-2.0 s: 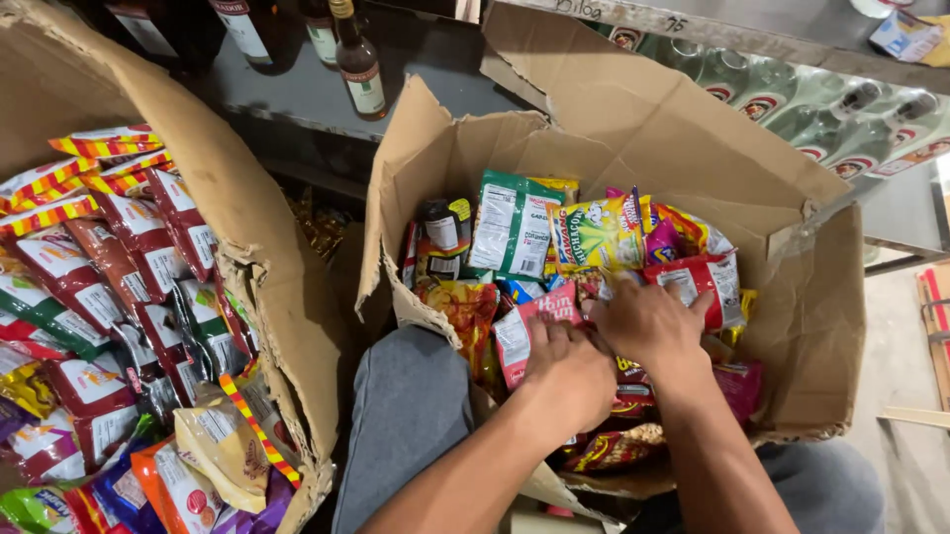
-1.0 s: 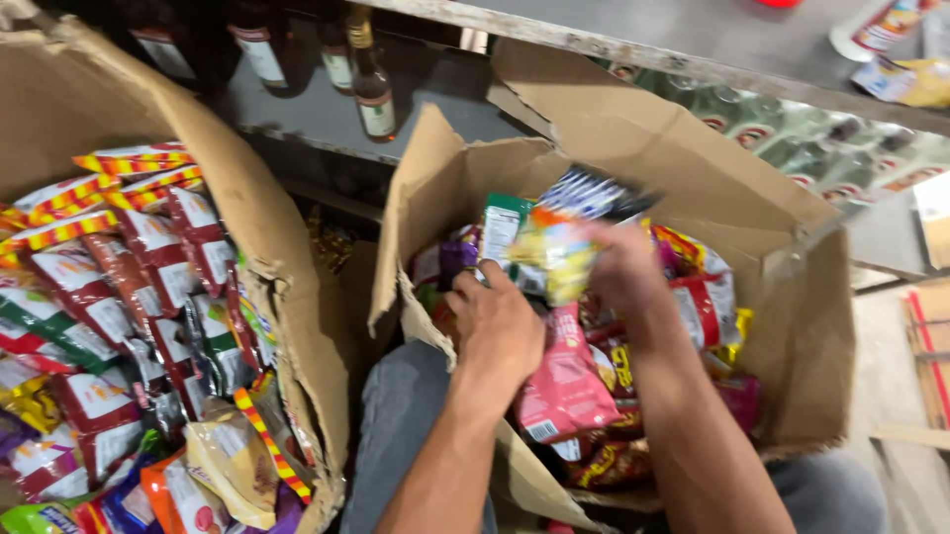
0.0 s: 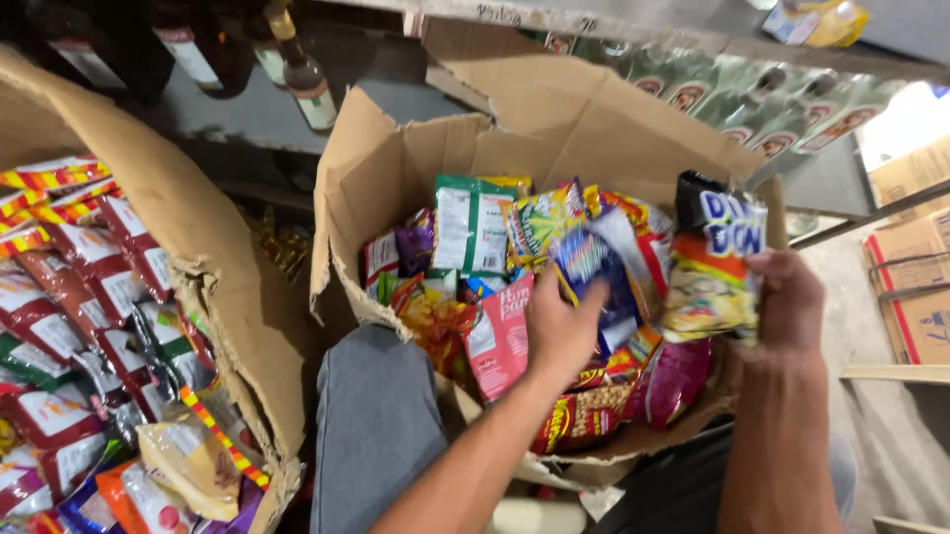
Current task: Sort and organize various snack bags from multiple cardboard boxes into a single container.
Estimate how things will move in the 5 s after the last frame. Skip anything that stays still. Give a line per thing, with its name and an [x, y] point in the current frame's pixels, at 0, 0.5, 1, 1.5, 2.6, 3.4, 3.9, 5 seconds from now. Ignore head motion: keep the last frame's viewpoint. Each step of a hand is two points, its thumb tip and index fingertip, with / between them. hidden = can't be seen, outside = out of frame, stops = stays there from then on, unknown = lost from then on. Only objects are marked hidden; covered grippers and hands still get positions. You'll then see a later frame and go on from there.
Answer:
black Ding Dong snack bag: [715, 260] [674, 290] [632, 285] [596, 280] stops
blue and yellow snack bag: [601, 274] [636, 224] [671, 237] [703, 250] stops
maroon Nova chip bag: hidden hidden hidden hidden [521, 234] outside [168, 323] [186, 294]
left hand: [602, 289]/[578, 264] [598, 250]/[620, 263] [445, 203]/[426, 196] [449, 233]/[397, 250] [515, 240]/[416, 187] outside [156, 307]/[67, 289] [147, 273]/[126, 265]
right hand: [752, 258]/[711, 236] [672, 297]/[664, 264] [626, 214]/[703, 145] [417, 224]/[398, 214] [611, 197]/[581, 193] outside [154, 303]/[142, 246] [192, 301]/[164, 295]

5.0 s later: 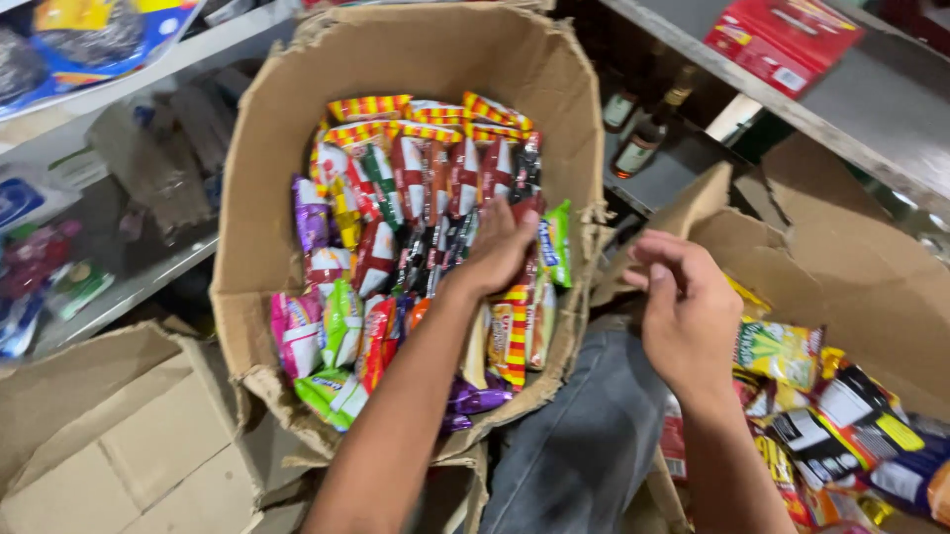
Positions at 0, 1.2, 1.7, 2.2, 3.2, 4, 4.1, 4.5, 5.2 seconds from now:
maroon Nova chip bag: [525, 237] [514, 266] stops
maroon Nova chip bag: hidden hidden hidden hidden [714, 302] [886, 380] [862, 398] outside outside
green and white snack bag: hidden [721, 313] [908, 365] [896, 401] [913, 417] stops
yellow-green Chichacorn bag: [778, 352] [778, 352] [778, 352] [766, 335] hidden hidden hidden [752, 369] [752, 369]
left hand: [532, 212]/[497, 196] [688, 317]/[686, 316] outside/[938, 404] [800, 380]/[781, 362] [694, 303]/[704, 306] [867, 353]/[873, 333] [848, 376]/[858, 350] outside/[839, 509] [707, 481]/[699, 476]
right hand: [659, 261]/[644, 247] [703, 335]/[739, 321] [949, 411]/outside [922, 462]/[900, 424] [753, 323]/[748, 318] outside outside [853, 526]/[875, 468] [741, 505]/[746, 490]

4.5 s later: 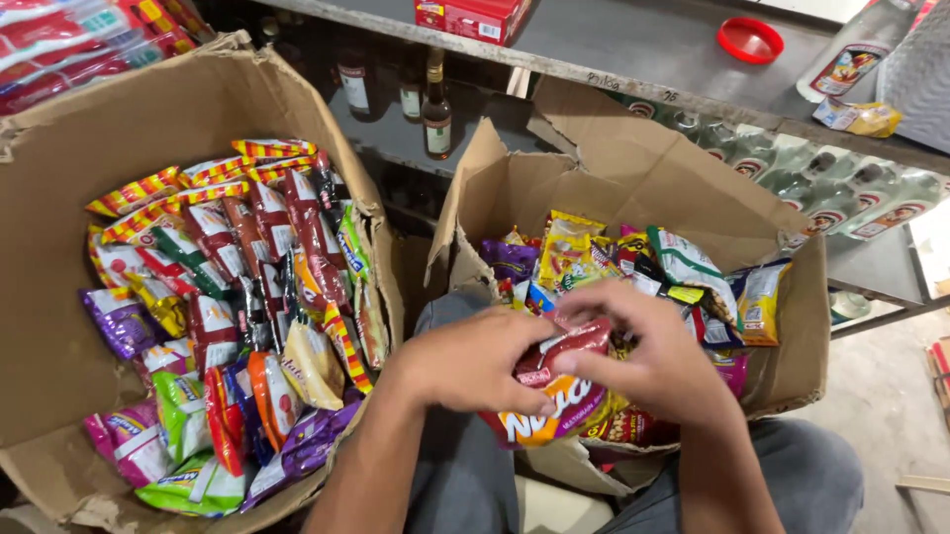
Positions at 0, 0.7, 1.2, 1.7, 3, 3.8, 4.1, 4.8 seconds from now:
maroon Nova chip bag: [546, 389] [440, 427] [297, 422] [175, 217] hidden [264, 269] stops
green and white snack bag: [692, 271] [692, 271] [692, 271] [692, 271] [692, 271] [657, 241] [602, 281] [643, 231]
left hand: [542, 409]/[567, 351] [426, 379]/[414, 379] [281, 419]/[251, 380] [180, 209]/[120, 197] [306, 207]/[219, 202] [650, 218]/[629, 211] [627, 244]/[610, 230] [639, 299]/[640, 271]
right hand: [568, 360]/[568, 310] [464, 385]/[467, 372] [311, 459]/[303, 403] [190, 259]/[200, 152] [458, 262]/[460, 257] [645, 245]/[655, 224] [589, 304]/[590, 288] [638, 254]/[666, 223]

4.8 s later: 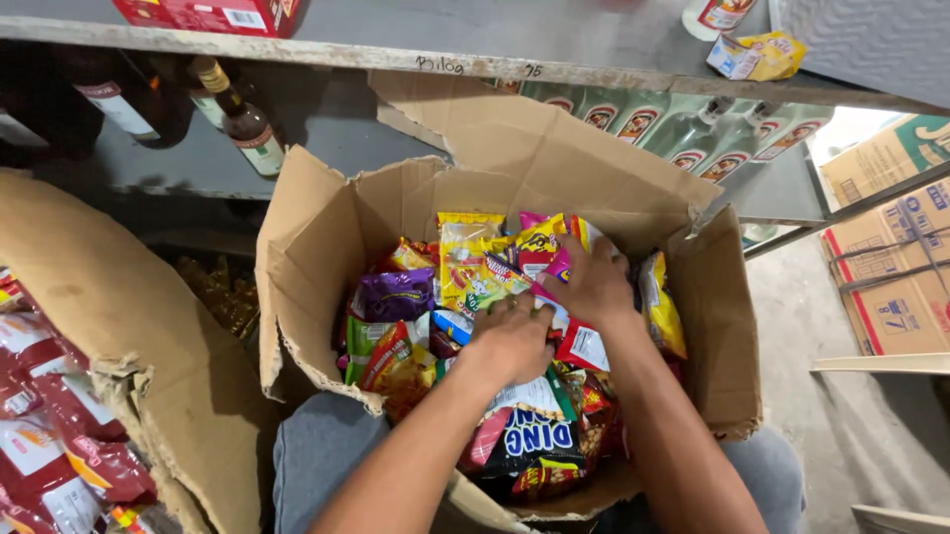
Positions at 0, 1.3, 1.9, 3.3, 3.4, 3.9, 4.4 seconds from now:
striped Oishi prawn cracker bag: hidden [495, 204] [577, 276] [465, 226] [460, 216] [468, 205] [459, 210]
pink Magic Thin & Crispy bag: [560, 270] [538, 311] hidden [593, 279] [594, 277] [491, 312] [615, 233]
left hand: [549, 353]/[546, 310] [458, 201]/[473, 180] [564, 287]/[535, 223] [469, 239]/[440, 222] [466, 225]/[434, 212] [467, 221]/[432, 191] [459, 219]/[427, 189]
right hand: [541, 281]/[565, 235] [565, 273]/[552, 235] [618, 249]/[616, 230] [602, 276]/[617, 274] [618, 254]/[627, 265] [503, 295]/[505, 286] [616, 251]/[635, 218]

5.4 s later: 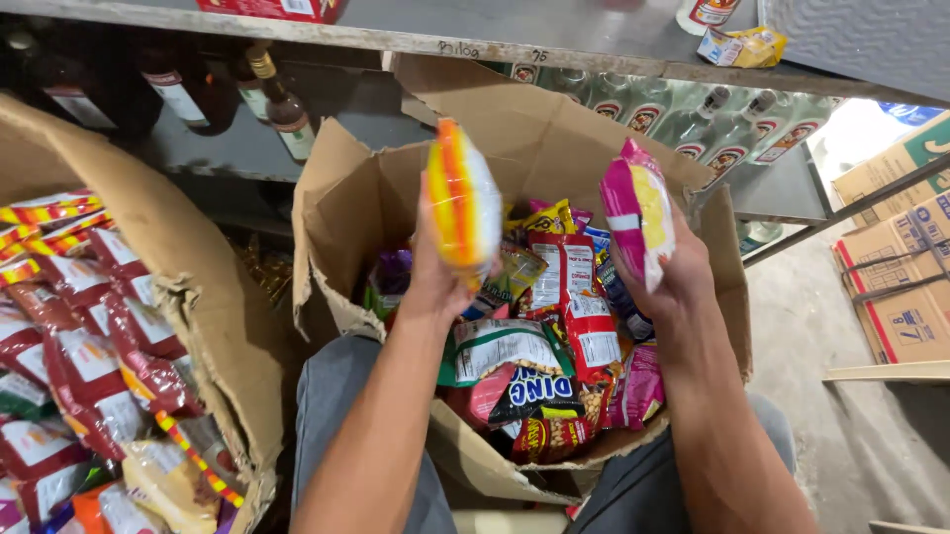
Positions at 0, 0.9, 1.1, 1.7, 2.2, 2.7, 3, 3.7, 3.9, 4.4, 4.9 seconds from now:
striped Oishi prawn cracker bag: [462, 200] [317, 449] [307, 450] [513, 254] [478, 277] [450, 295] [434, 305] stops
pink Magic Thin & Crispy bag: [638, 215] [484, 305] [491, 323] [640, 297] [593, 284] [402, 326] [201, 392] outside outside [57, 391] [147, 316]
left hand: [424, 183]/[482, 187] [212, 523]/[225, 435] [203, 517]/[211, 430] [500, 269]/[466, 239] [509, 276]/[537, 282] [262, 455]/[182, 334] outside outside outside outside outside
right hand: [668, 197]/[637, 182] [471, 276]/[469, 290] [465, 291]/[461, 303] [651, 309]/[645, 256] [627, 287]/[639, 271] [329, 452]/[341, 333] outside/[30, 440] outside outside outside outside

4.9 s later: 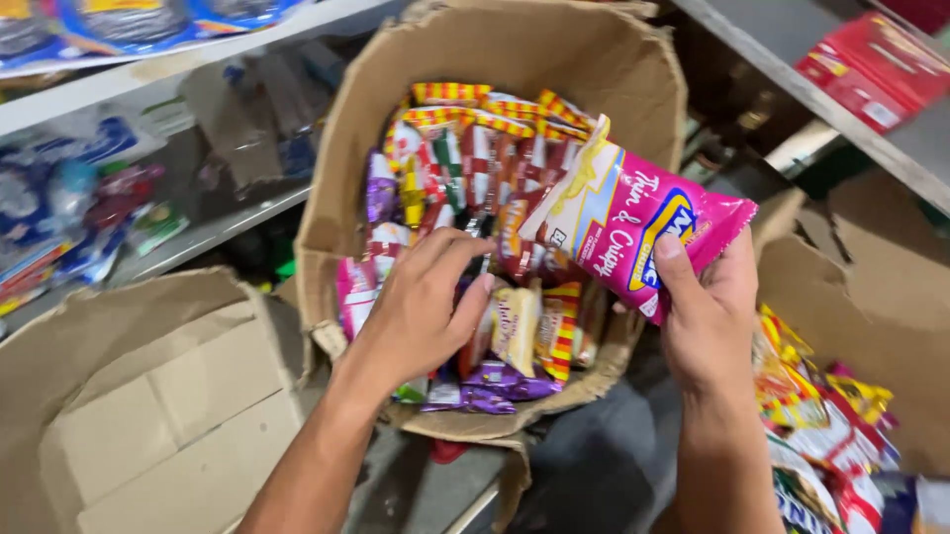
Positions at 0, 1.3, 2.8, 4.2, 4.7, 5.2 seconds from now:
maroon Nova chip bag: [536, 235] [536, 235] [510, 222] [531, 229] stops
striped Oishi prawn cracker bag: [782, 389] [816, 368] [466, 190] [489, 208] [467, 242] [467, 242]
pink Magic Thin & Crispy bag: [638, 225] [906, 467] [906, 467] [906, 467] [906, 467] hidden
left hand: [484, 282]/[487, 248] [765, 372]/[766, 376] [486, 185]/[466, 168] [526, 207]/[471, 187] [627, 194]/[559, 118] outside
right hand: [661, 235]/[679, 200] [798, 387]/[843, 360] [515, 213]/[542, 169] [565, 224]/[570, 204] [656, 281]/[656, 263] outside

